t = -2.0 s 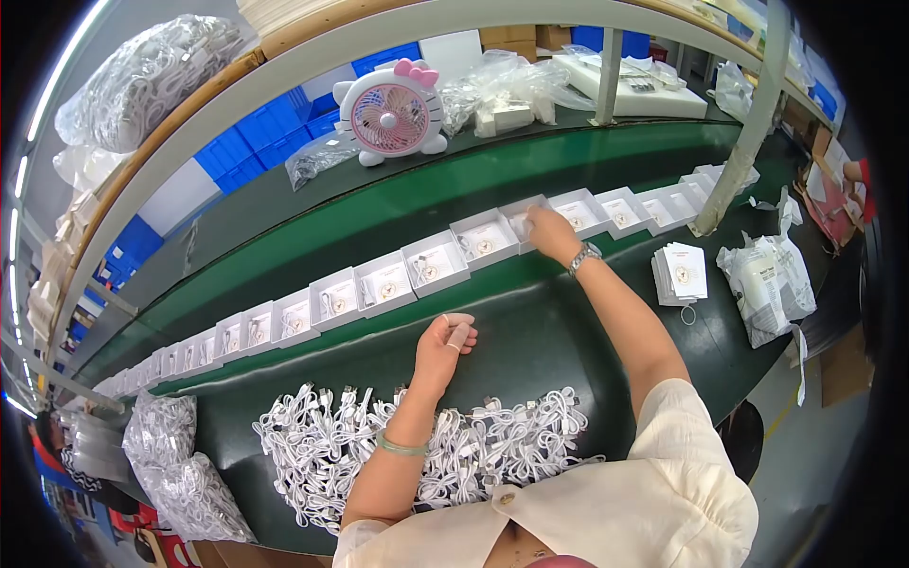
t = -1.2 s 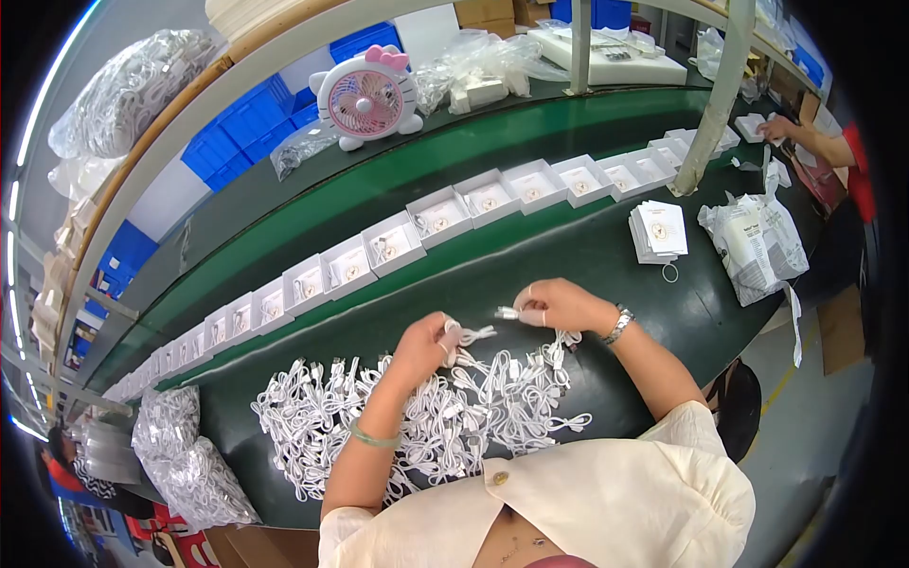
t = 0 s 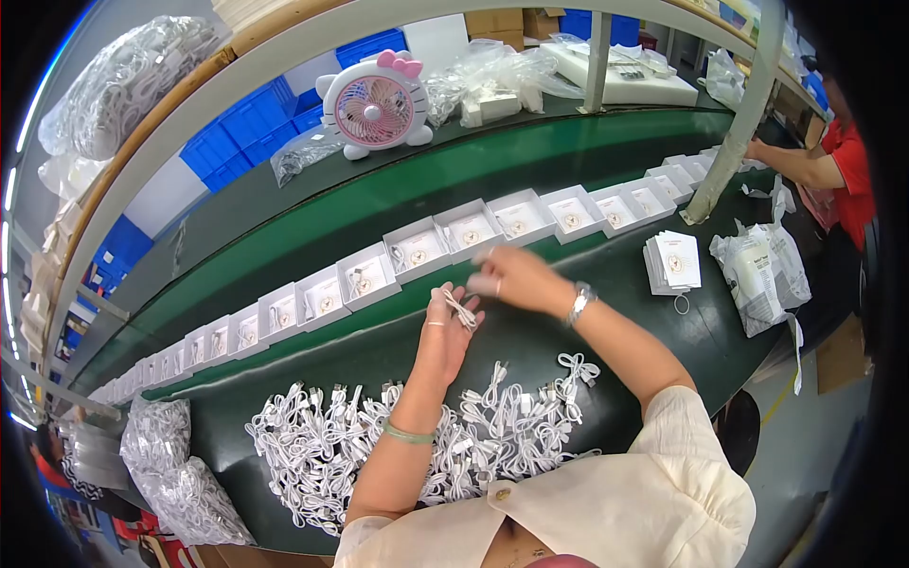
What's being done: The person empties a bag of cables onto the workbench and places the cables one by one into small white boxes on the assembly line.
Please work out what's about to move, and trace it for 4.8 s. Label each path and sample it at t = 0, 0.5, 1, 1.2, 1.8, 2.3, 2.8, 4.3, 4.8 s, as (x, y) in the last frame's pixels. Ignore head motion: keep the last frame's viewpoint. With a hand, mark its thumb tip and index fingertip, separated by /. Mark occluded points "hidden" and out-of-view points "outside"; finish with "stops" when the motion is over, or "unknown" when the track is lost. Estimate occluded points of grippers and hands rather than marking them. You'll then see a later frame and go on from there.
coiled white cable: (459, 307) (562, 210) (458, 261) stops
coiled white cable: hidden hidden (504, 350) (501, 316) (502, 310) (496, 308) (488, 301) (488, 304) (468, 300)
coiled white cable: (577, 369) (577, 369) (580, 366) (577, 366) (532, 325) (566, 308) (544, 287) (537, 245) (508, 248)
coiled white cable: hidden hidden hidden hidden hidden hidden hidden (514, 300) (495, 296)
left hand: (432, 290)/(457, 284) (515, 350)/(489, 348) (492, 325)/(490, 321) (473, 318)/(471, 296) (495, 334)/(496, 313) (491, 313)/(491, 312) (491, 302)/(493, 308) (509, 308)/(511, 293) (491, 299)/(492, 290)
right hand: (479, 281)/(481, 266) (552, 211)/(555, 206) (569, 364)/(573, 343) (571, 368)/(578, 353) (554, 330)/(539, 314) (557, 293)/(557, 293) (543, 283)/(541, 279) (535, 245)/(538, 233) (510, 246)/(515, 243)

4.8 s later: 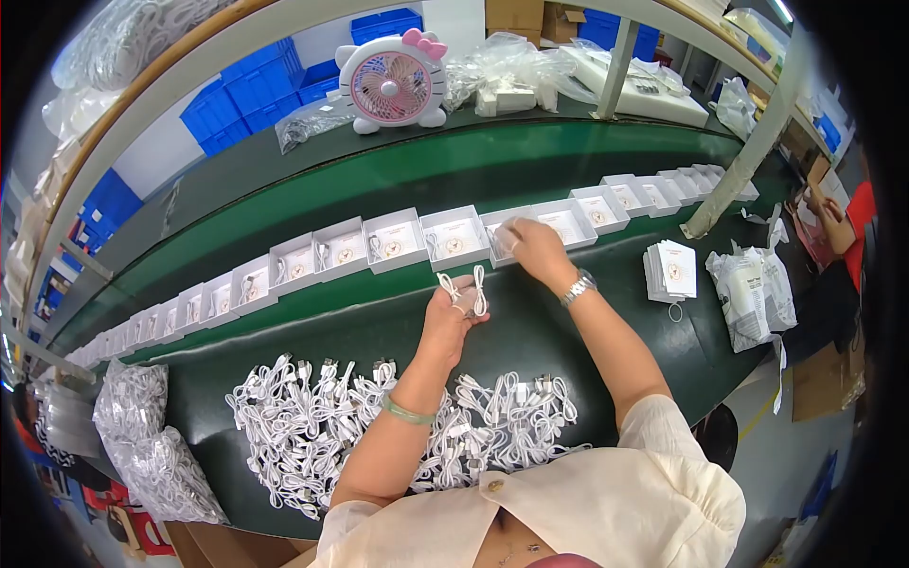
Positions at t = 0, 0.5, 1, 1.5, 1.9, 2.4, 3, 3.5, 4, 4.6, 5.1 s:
coiled white cable: (450, 290) (475, 280) (485, 266) (503, 279) (510, 268) (548, 220) (568, 220) stops
coiled white cable: (500, 239) (453, 242) stops
coiled white cable: (480, 291) (568, 209) (552, 229) (537, 234) stops
coiled white cable: hidden hidden hidden hidden hidden hidden hidden (567, 335) (609, 271) (591, 203) (551, 207)
coiled white cable: hidden hidden hidden hidden hidden hidden hidden (513, 349) (563, 294) (549, 271) (549, 263)
left hand: (475, 291)/(478, 282) (486, 283)/(490, 275) (484, 264)/(489, 256) (502, 282)/(505, 273) (505, 293)/(499, 267) (491, 285)/(493, 275) (412, 376)/(400, 350) (464, 319)/(463, 310) (504, 304)/(493, 285) (509, 296)/(501, 281) (511, 274)/(503, 288)
right hand: (502, 237)/(507, 236) (545, 206)/(547, 196) (526, 223)/(528, 218) (532, 259)/(537, 257) (505, 270)/(505, 263) (542, 217)/(546, 215) (517, 395)/(496, 381) (542, 323)/(538, 322) (579, 280)/(585, 275) (571, 209)/(575, 203) (526, 220)/(525, 215)

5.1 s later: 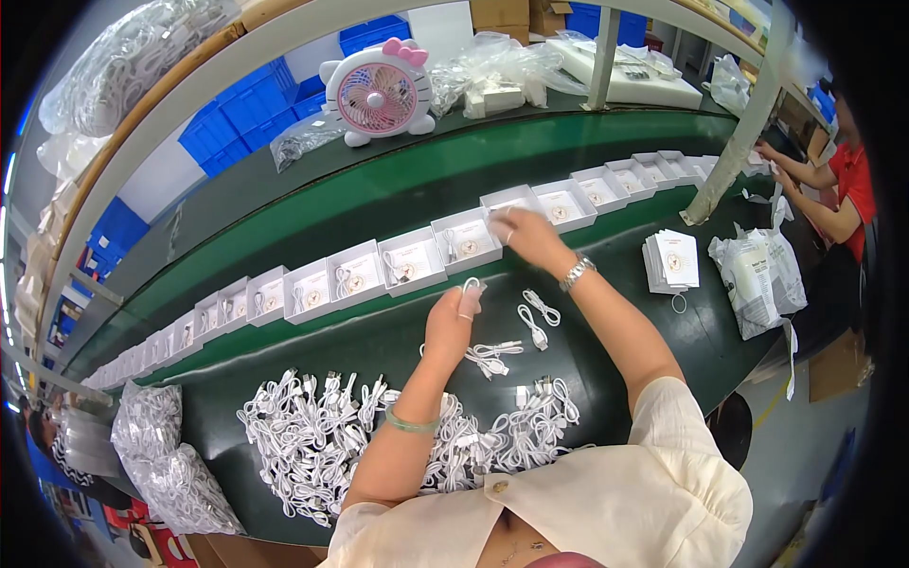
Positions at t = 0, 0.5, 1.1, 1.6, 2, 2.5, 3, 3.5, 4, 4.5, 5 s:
coiled white cable: (498, 222) (477, 228) stops
coiled white cable: (470, 294) (510, 240) (527, 212) (508, 221) stops
coiled white cable: (541, 307) (541, 307) (541, 307) (547, 286) (557, 183) (535, 206) stops
coiled white cable: (489, 364) (489, 364) (494, 360) (479, 301) (481, 294) (487, 271) (574, 178) (555, 196) stops
coiled white cable: (533, 327) (533, 327) (533, 327) (533, 327) (533, 327) (533, 327) (533, 327) (533, 327) (570, 260) (589, 161) (559, 189)
coiled white cable: (498, 349) (498, 349) (498, 349) (498, 349) (498, 349) (498, 349) (498, 349) (516, 313) (499, 288) (497, 286) (472, 285)
left hand: (475, 290)/(471, 304) (489, 294)/(492, 295) (507, 364)/(504, 342) (487, 299)/(480, 298) (490, 299)/(488, 297) (490, 301)/(473, 262) (522, 336)/(488, 339) (519, 321)/(495, 327) (485, 288)/(497, 292) (487, 287)/(499, 289) (466, 278)/(470, 269)
right hand: (491, 231)/(492, 225) (516, 225)/(509, 219) (524, 204)/(525, 200) (540, 280)/(546, 276) (551, 184)/(556, 181) (487, 279)/(495, 271) (574, 183)/(578, 182) (542, 249)/(551, 243) (555, 257)/(554, 252) (586, 162)/(585, 156) (516, 231)/(515, 225)

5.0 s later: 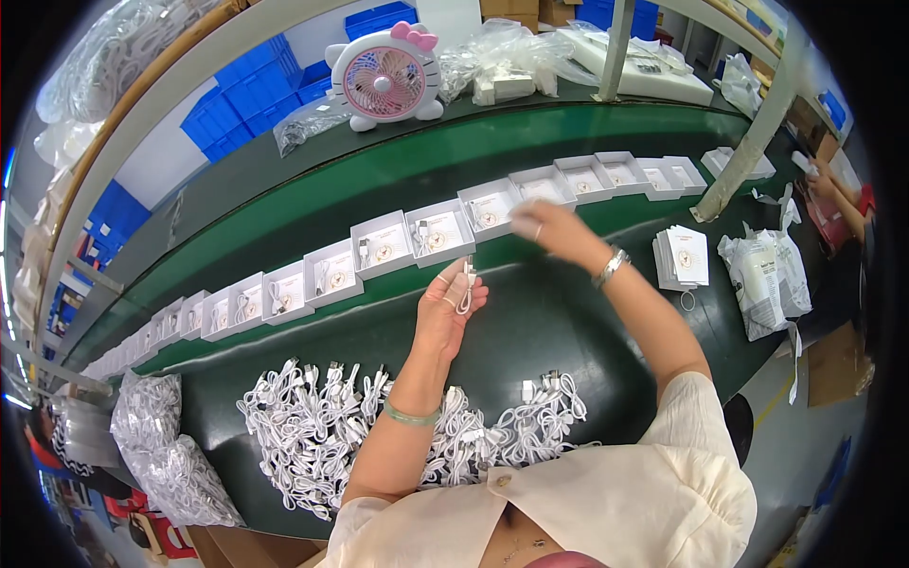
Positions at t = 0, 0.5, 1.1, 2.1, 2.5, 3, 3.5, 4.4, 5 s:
coiled white cable: (466, 287) (540, 208) (595, 176) (587, 210) hidden hidden hidden hidden hidden
coiled white cable: hidden hidden hidden (574, 420) (599, 392) (621, 353) (614, 361) (567, 196) (542, 239)
coiled white cable: hidden hidden hidden (456, 380) (422, 364) (420, 370) (419, 360) (475, 326) (501, 270)
left hand: (463, 274)/(468, 264) (468, 271)/(481, 269) (480, 281)/(490, 277) (444, 347)/(429, 348) (412, 333)/(409, 329) (412, 336)/(414, 344) (411, 333)/(404, 324) (480, 299)/(488, 291) (501, 310)/(471, 277)
right hand: (519, 225)/(518, 218) (530, 208)/(531, 206) (591, 173)/(596, 172) (541, 353)/(544, 350) (568, 323)/(560, 313) (588, 304)/(577, 292) (582, 307)/(576, 298) (562, 186)/(563, 183) (500, 265)/(497, 253)

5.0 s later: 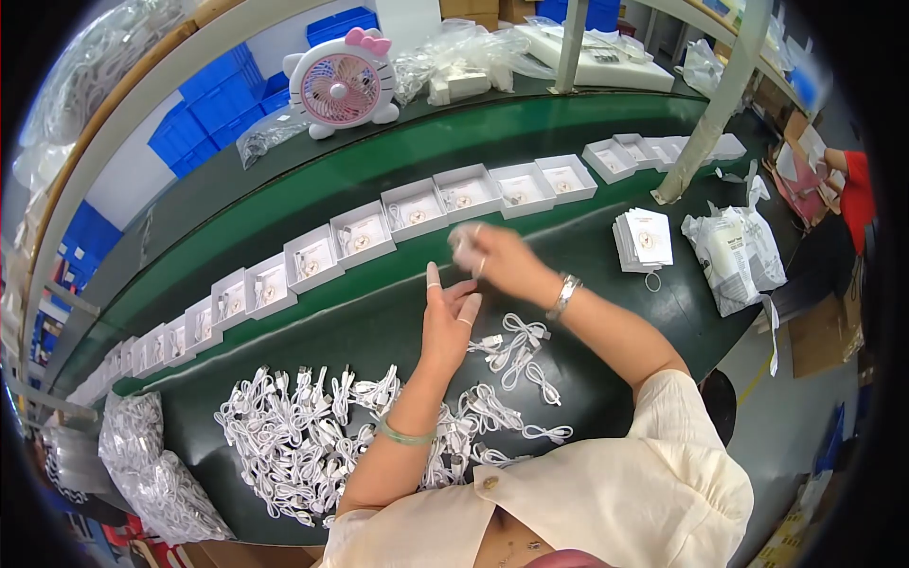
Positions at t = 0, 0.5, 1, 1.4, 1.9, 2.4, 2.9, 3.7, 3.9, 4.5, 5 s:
coiled white cable: (463, 244) (543, 175) (503, 208) (503, 208) (503, 208) (503, 208) (503, 208) (503, 208) (503, 208) hidden hidden
coiled white cable: (525, 328) (525, 328) (524, 332) (518, 293) (571, 179) (544, 180) (506, 203) stops
coiled white cable: (486, 345) (486, 345) (488, 344) (474, 305) (474, 295) (469, 288) (463, 273) (559, 172) (555, 173) (542, 176) (532, 179)
coiled white cable: hidden hidden hidden (501, 340) (501, 340) (501, 340) (501, 340) (491, 299) (479, 290) (474, 292) (483, 298)
left hand: (471, 295)/(438, 266) (485, 314)/(481, 303) (480, 352)/(478, 336) (473, 315)/(464, 314) (472, 302)/(468, 294) (467, 296)/(469, 287) (477, 298)/(449, 265) (492, 303)/(492, 300) (475, 289)/(475, 275) (470, 291)/(471, 274) (480, 295)/(482, 281)
right hand: (466, 250)/(462, 240) (540, 173)/(543, 166) (534, 340)/(533, 314) (526, 302)/(520, 294) (568, 180)/(569, 175) (541, 175)/(544, 174) (470, 273)/(465, 267) (556, 161)/(560, 165) (525, 202)/(521, 201) (520, 198)/(521, 196) (529, 182)/(532, 179)

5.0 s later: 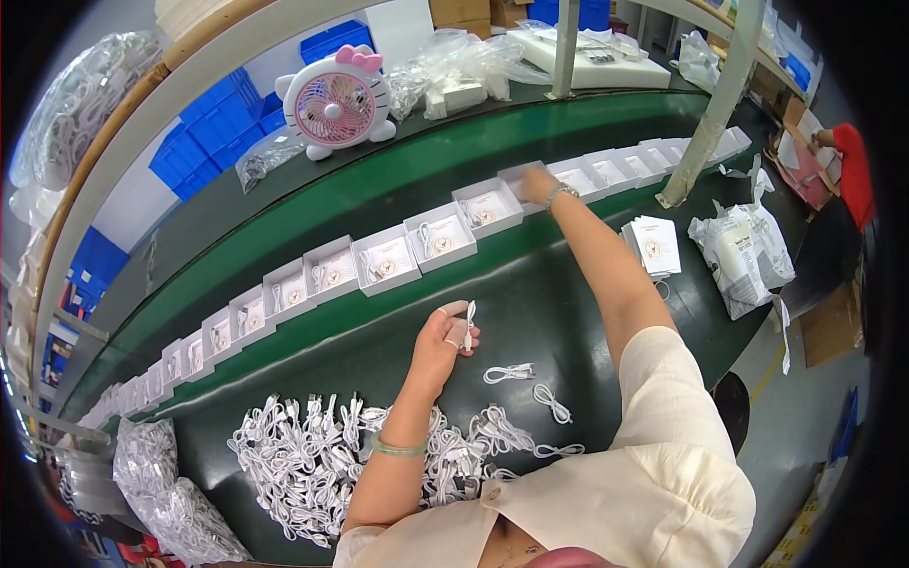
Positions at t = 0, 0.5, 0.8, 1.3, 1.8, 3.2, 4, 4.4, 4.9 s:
coiled white cable: (523, 189) (518, 176) (504, 190) (488, 206) stops
coiled white cable: (469, 325) (479, 321) (474, 312) (464, 297) (539, 174) (506, 217) stops
coiled white cable: (508, 373) (508, 373) (508, 373) (508, 373) (508, 373) (480, 305) (471, 293) (566, 172) (566, 201)
coiled white cable: (552, 403) (552, 403) (552, 403) (552, 403) (552, 403) (546, 184) (525, 208) stops
right hand: (520, 193)/(523, 189) (520, 178)/(515, 170) (507, 188)/(506, 188) (465, 269)/(468, 263) (527, 176)/(532, 169) (542, 189)/(550, 190) (475, 284)/(467, 275) (559, 170)/(559, 164) (554, 266)/(547, 252)

